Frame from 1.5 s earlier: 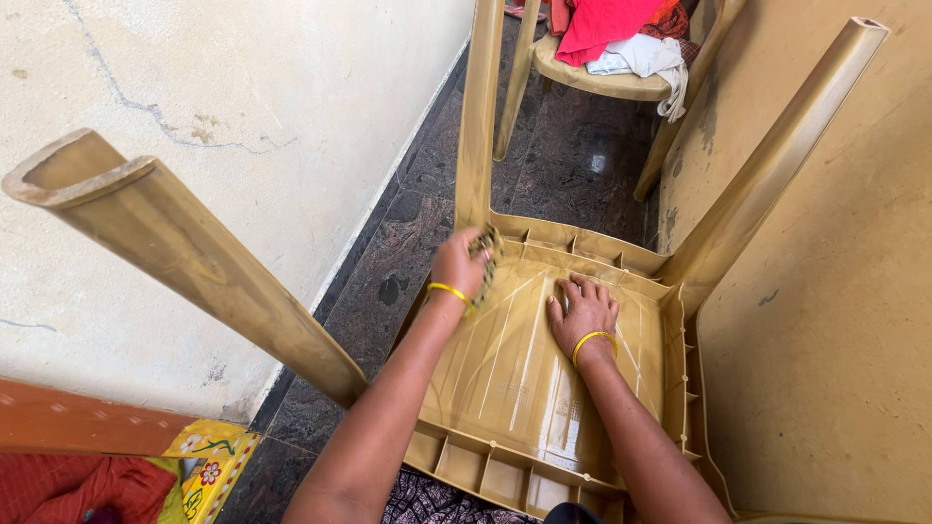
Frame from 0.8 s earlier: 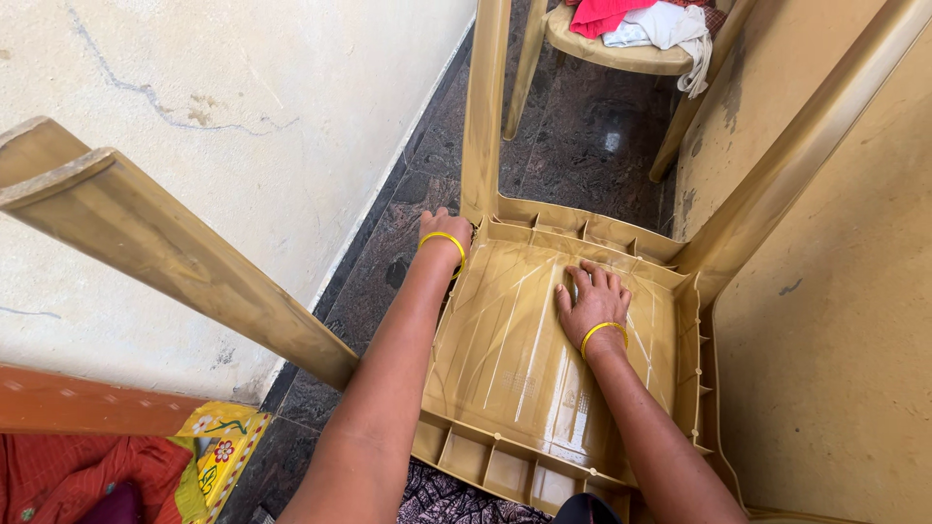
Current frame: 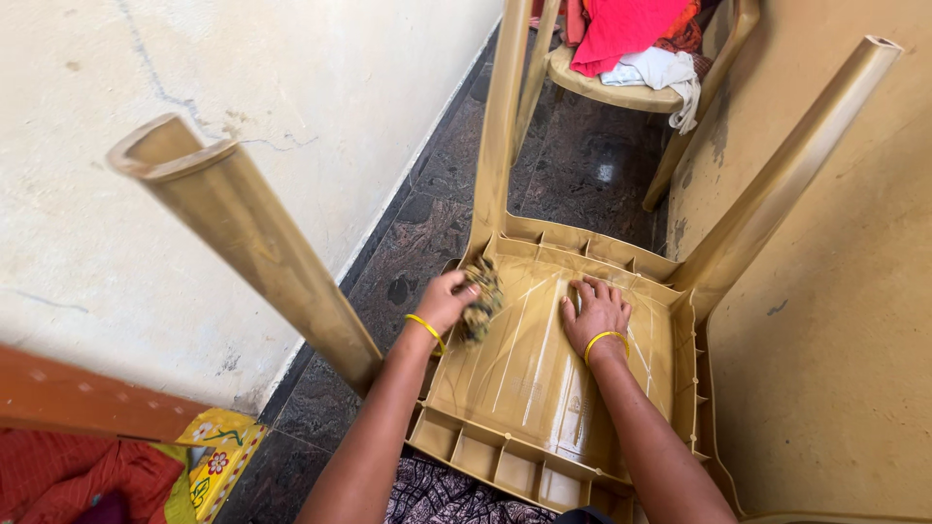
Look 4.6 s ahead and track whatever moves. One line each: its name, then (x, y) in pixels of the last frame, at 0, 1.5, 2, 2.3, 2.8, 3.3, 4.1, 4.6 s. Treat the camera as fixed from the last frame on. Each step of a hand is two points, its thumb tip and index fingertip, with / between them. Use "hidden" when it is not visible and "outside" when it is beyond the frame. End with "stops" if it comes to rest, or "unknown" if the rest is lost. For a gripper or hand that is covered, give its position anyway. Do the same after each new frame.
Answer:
yellow and black patterned rag: (482, 297) hidden (451, 288) (469, 242) (480, 299) (500, 420) (514, 270) (529, 239)
left hand: (477, 288)/(476, 282) (407, 288)/(415, 271) (406, 287)/(416, 269) (413, 286)/(425, 271) (416, 288)/(429, 274) (425, 289)/(434, 275) (467, 317)/(457, 294) (461, 315)/(454, 292)
right hand: (565, 302)/(574, 284) (452, 297)/(458, 291) (453, 294)/(456, 286) (481, 236)/(490, 231) (491, 302)/(479, 278) (510, 423)/(490, 426) (533, 271)/(523, 259) (512, 272)/(506, 258)

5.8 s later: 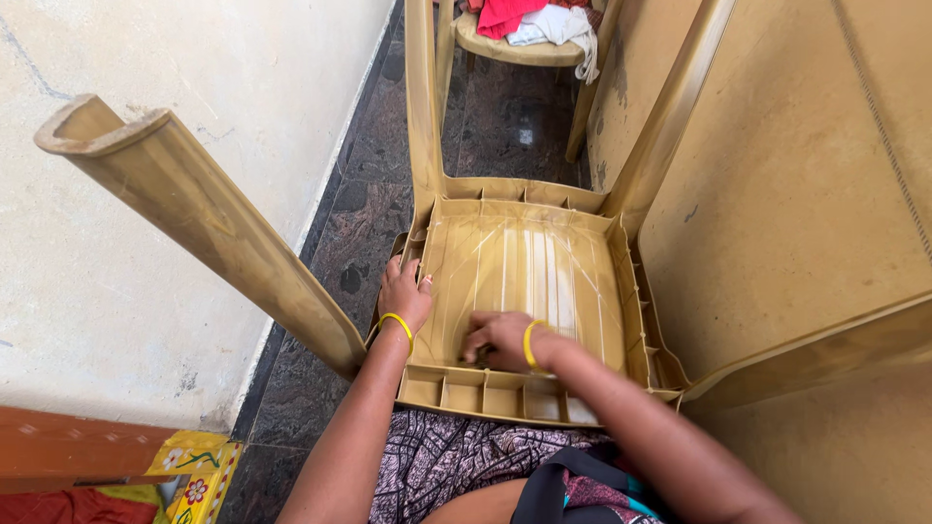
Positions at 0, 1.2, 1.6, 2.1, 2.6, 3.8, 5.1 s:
yellow and black patterned rag: (484, 354) (503, 315) (548, 260) (650, 187) (687, 52) (629, 208) (626, 245)
left hand: (429, 278)/(416, 260) (433, 273)/(420, 258) (516, 248)/(501, 228) (521, 254)/(501, 232) stops
right hand: (487, 364)/(471, 360) (520, 294)/(511, 288) (551, 259)/(559, 243) (637, 200)/(644, 191) (685, 68)/(693, 46) (658, 204)/(663, 199) (644, 273)/(626, 255)

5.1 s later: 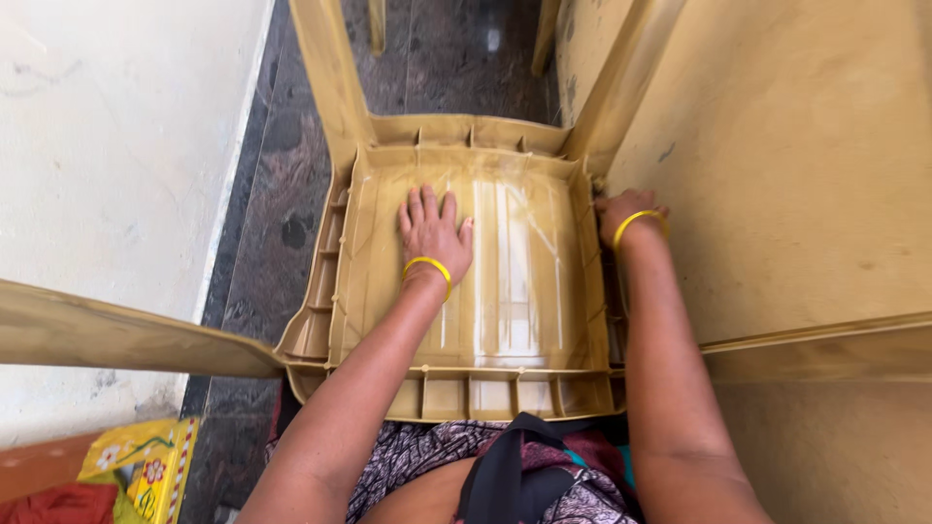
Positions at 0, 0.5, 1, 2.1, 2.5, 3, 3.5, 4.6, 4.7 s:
yellow and black patterned rag: (600, 192) (610, 201) hidden hidden hidden (611, 240) (618, 224) (613, 226) (610, 229)
tan plastic chair: (466, 262) (468, 264) (467, 262) (467, 271) (463, 271) (456, 275) stops
left hand: (470, 223)/(448, 193) (544, 218)/(553, 184) (618, 198)/(617, 166) (626, 225)/(630, 222) (614, 243)/(621, 233) (608, 215)/(616, 214) (605, 198)/(612, 188) (598, 206)/(605, 206) (597, 213)/(606, 210)
right hand: (619, 225)/(600, 204) (617, 225)/(629, 205) (619, 241)/(624, 228) (648, 244)/(658, 235) (650, 245)/(654, 234) (645, 243)/(646, 236) (621, 235)/(629, 223) (600, 241)/(627, 219) (598, 241)/(634, 217)

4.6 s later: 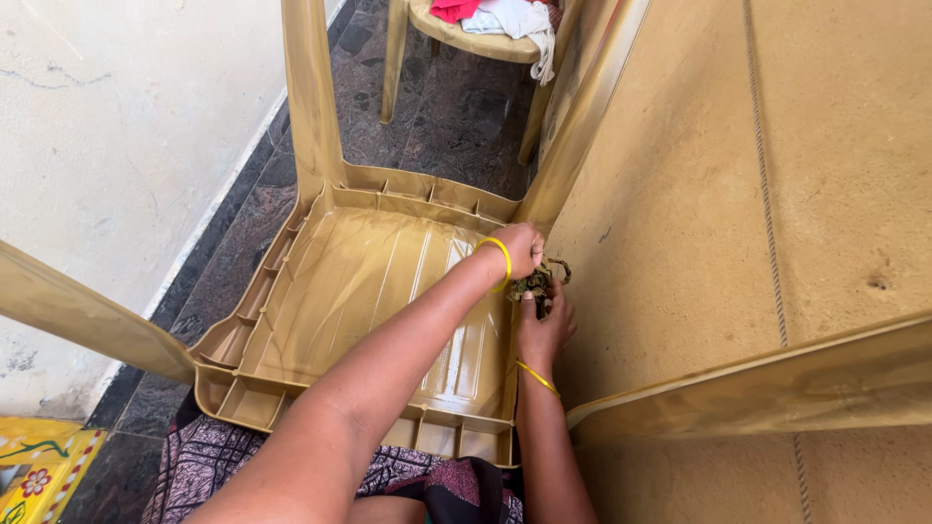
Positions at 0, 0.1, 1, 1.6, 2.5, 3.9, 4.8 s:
yellow and black patterned rag: (539, 284) (536, 286) (539, 287) (546, 285) (528, 270) (522, 322) (527, 355)
tan plastic chair: (384, 310) (385, 310) (382, 307) (387, 309) (400, 298) (420, 302) (420, 303)
left hand: (527, 264)/(533, 265) (526, 270)/(533, 268) (530, 257)/(546, 254) (533, 273)/(539, 267) (494, 291)/(521, 251) (504, 319)/(514, 314) (504, 328)/(513, 319)
right hand: (526, 296)/(553, 280) (525, 295)/(560, 280) (535, 305)/(542, 289) (526, 302)/(532, 295) (511, 286)/(529, 288) (552, 375)/(544, 369) (544, 412)/(542, 407)

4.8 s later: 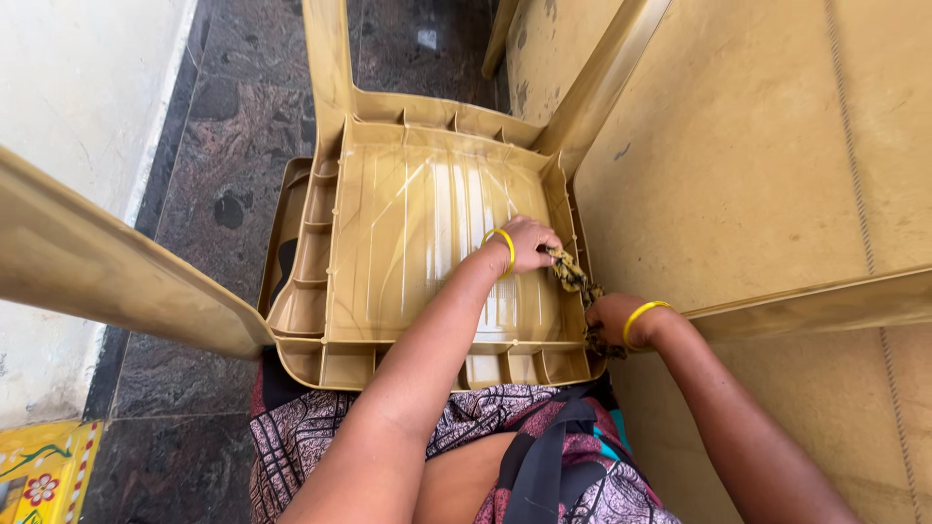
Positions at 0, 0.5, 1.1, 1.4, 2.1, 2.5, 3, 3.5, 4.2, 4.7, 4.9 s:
yellow and black patterned rag: (578, 287) (583, 248) (545, 177) (534, 181) (445, 314) (531, 238) (514, 195) (518, 185) (515, 168) (413, 241) (523, 218)
tan plastic chair: (449, 245) (446, 248) (456, 242) (461, 244) (464, 245) (466, 250) (457, 261) (457, 261) (464, 249) (468, 253) (460, 259)
left hand: (554, 263)/(558, 254) (546, 259)/(551, 251) (479, 191)/(470, 163) (478, 191)/(471, 164) (403, 143)/(404, 124) (375, 151)/(400, 134) (459, 175)/(456, 155) (528, 208)/(508, 196) (478, 224)/(462, 194) (394, 192)/(373, 161) (391, 188)/(370, 161)
right hand: (602, 336)/(597, 332) (603, 248)/(602, 236) (545, 197)/(534, 174) (542, 195)/(531, 181) (441, 325)/(441, 316) (524, 231)/(534, 210) (511, 179)/(517, 183) (554, 167)/(546, 170) (495, 197)/(512, 169) (436, 276)/(427, 244) (518, 260)/(528, 232)

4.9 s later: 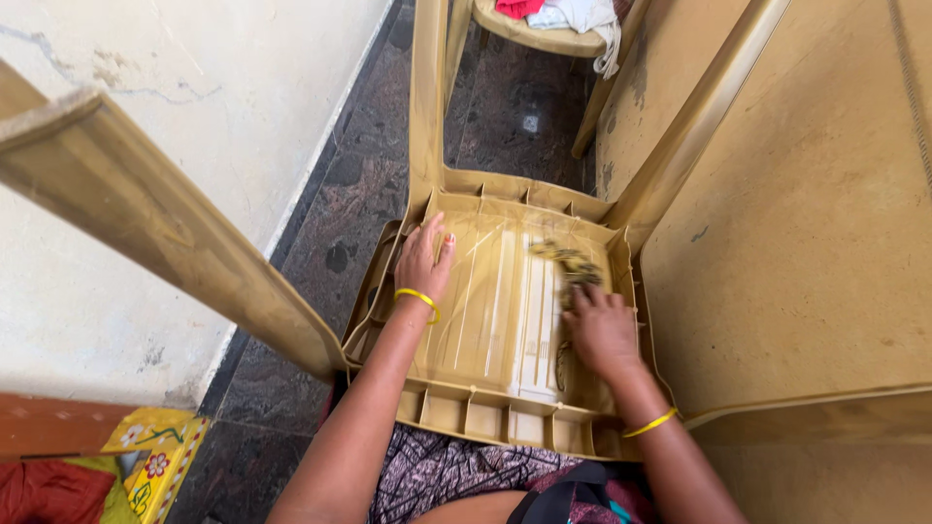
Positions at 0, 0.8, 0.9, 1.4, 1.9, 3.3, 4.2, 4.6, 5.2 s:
yellow and black patterned rag: (574, 274) (450, 356) (451, 353) (527, 234) (533, 243) (605, 211) (565, 200) (546, 204) (521, 212)
tan plastic chair: (505, 303) (510, 300) (513, 293) (507, 311) (514, 324) (536, 301) stops
left hand: (452, 237)/(438, 214) (396, 216)/(416, 197) (391, 214)/(416, 198) (424, 223)/(429, 210) (568, 270)/(580, 241) (600, 224)/(592, 217) (568, 211)/(564, 212) (529, 199)/(529, 198) (507, 197)/(509, 197)
right hand: (565, 313)/(578, 287) (413, 332)/(410, 335) (421, 314)/(417, 320) (585, 233)/(570, 234) (676, 228)/(667, 229) (666, 225)/(655, 224) stops

